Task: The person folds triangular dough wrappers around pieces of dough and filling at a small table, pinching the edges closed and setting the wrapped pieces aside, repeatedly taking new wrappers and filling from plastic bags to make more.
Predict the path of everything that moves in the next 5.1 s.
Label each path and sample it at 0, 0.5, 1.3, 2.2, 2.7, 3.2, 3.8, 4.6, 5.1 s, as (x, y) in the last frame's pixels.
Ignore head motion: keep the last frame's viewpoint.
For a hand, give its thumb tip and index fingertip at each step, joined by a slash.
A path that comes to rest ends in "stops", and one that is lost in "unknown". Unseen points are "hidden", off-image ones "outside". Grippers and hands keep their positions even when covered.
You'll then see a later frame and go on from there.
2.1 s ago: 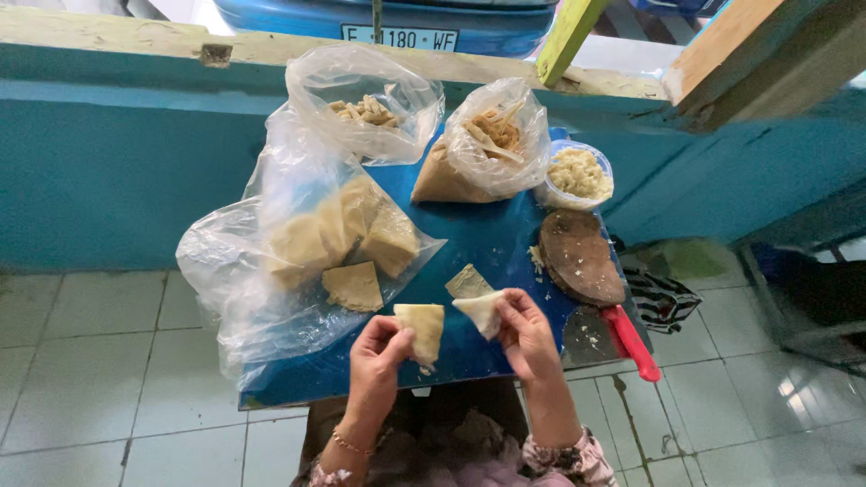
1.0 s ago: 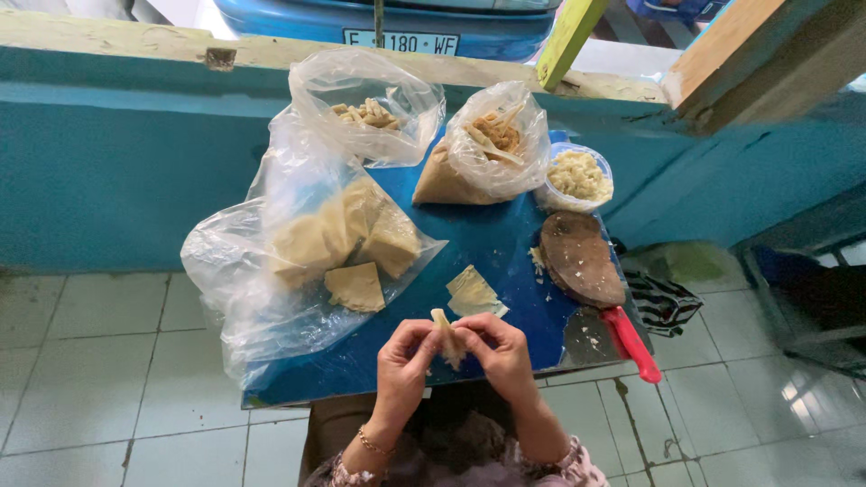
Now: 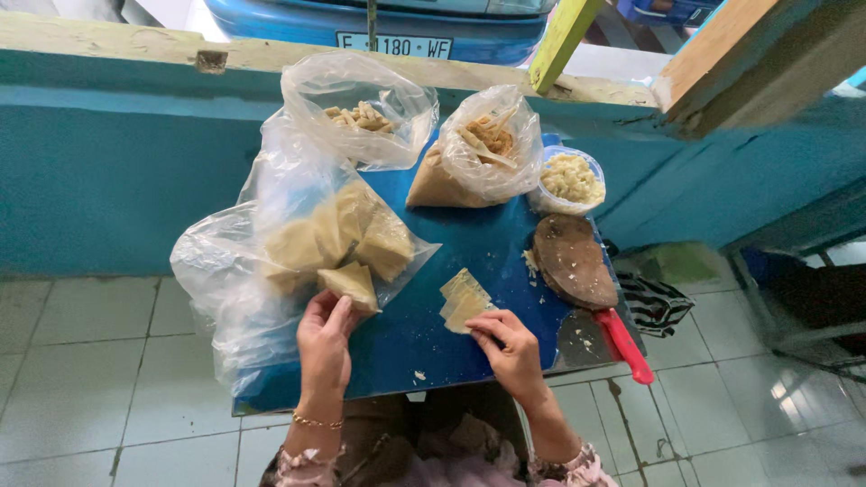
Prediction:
small white plastic spoon: (483, 149) (483, 149) (483, 149) (483, 149) (483, 149) (483, 149) (483, 149) (490, 149) (514, 155)
left hand: (341, 299)/(338, 288) (446, 348)/(452, 324) (447, 330)/(458, 313) (446, 332)/(455, 318) (446, 331)/(456, 317) (445, 332)/(454, 316) (454, 330)/(456, 319) (446, 339)/(448, 327) (447, 334)/(449, 324)
right hand: (472, 333)/(469, 324) (562, 210)/(564, 200) (494, 312)/(460, 296) (498, 296)/(472, 288) (503, 309)/(476, 298) (486, 293)/(453, 275) (552, 219)/(562, 191) (500, 150)/(499, 152) (538, 157)/(537, 160)

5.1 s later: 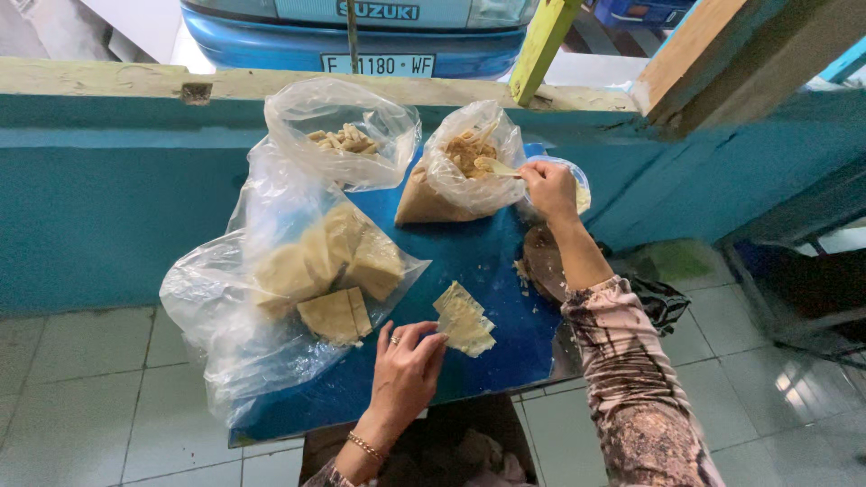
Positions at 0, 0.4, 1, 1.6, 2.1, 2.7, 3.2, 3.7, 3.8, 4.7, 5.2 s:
small white plastic spoon: (498, 168) (496, 286) (483, 332) (507, 273) (480, 175) stops
left hand: (441, 350)/(443, 339) (438, 338)/(442, 323) (455, 354)/(469, 335) (443, 342)/(437, 340) (451, 342)/(439, 336) (454, 343)/(447, 341) (460, 346)/(456, 343) (459, 345)/(455, 343) (459, 340)/(453, 340) (456, 331)/(452, 328) (455, 318)/(449, 320)
right hand: (522, 168)/(521, 171) (525, 284)/(521, 282) (511, 340)/(507, 329) (538, 275)/(529, 274) (493, 200)/(495, 182) (485, 344)/(492, 338) (471, 355)/(473, 331) (465, 335)/(465, 328) (464, 333)/(466, 328) (468, 335)/(470, 328) (468, 328)/(470, 321)

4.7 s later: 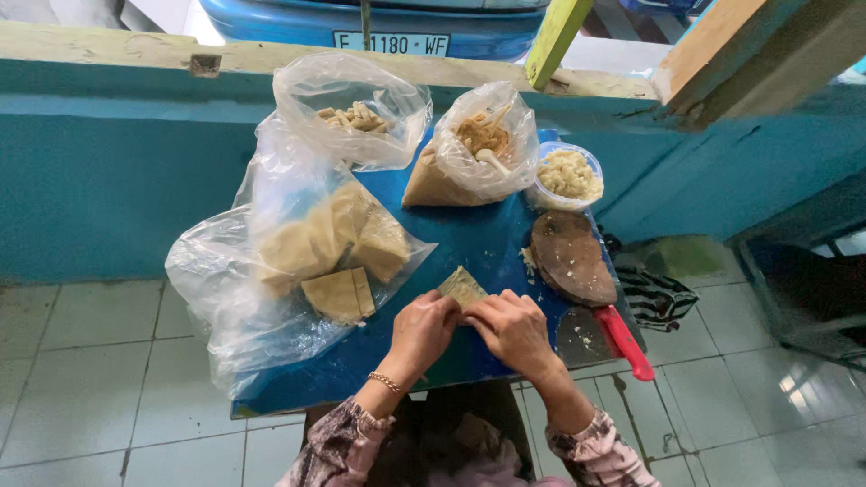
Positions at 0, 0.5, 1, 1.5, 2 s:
thin dough wrapper: (463, 310) (467, 312) (464, 307) (460, 312) (473, 261)
left hand: (458, 315)/(455, 312) (458, 303)/(452, 305) (457, 313)/(456, 300) (445, 339)/(448, 326) (442, 340)/(445, 328)
right hand: (471, 320)/(472, 313) (471, 313)/(473, 306) (474, 312)/(472, 304) (459, 311)/(468, 284) (469, 256)/(464, 244)

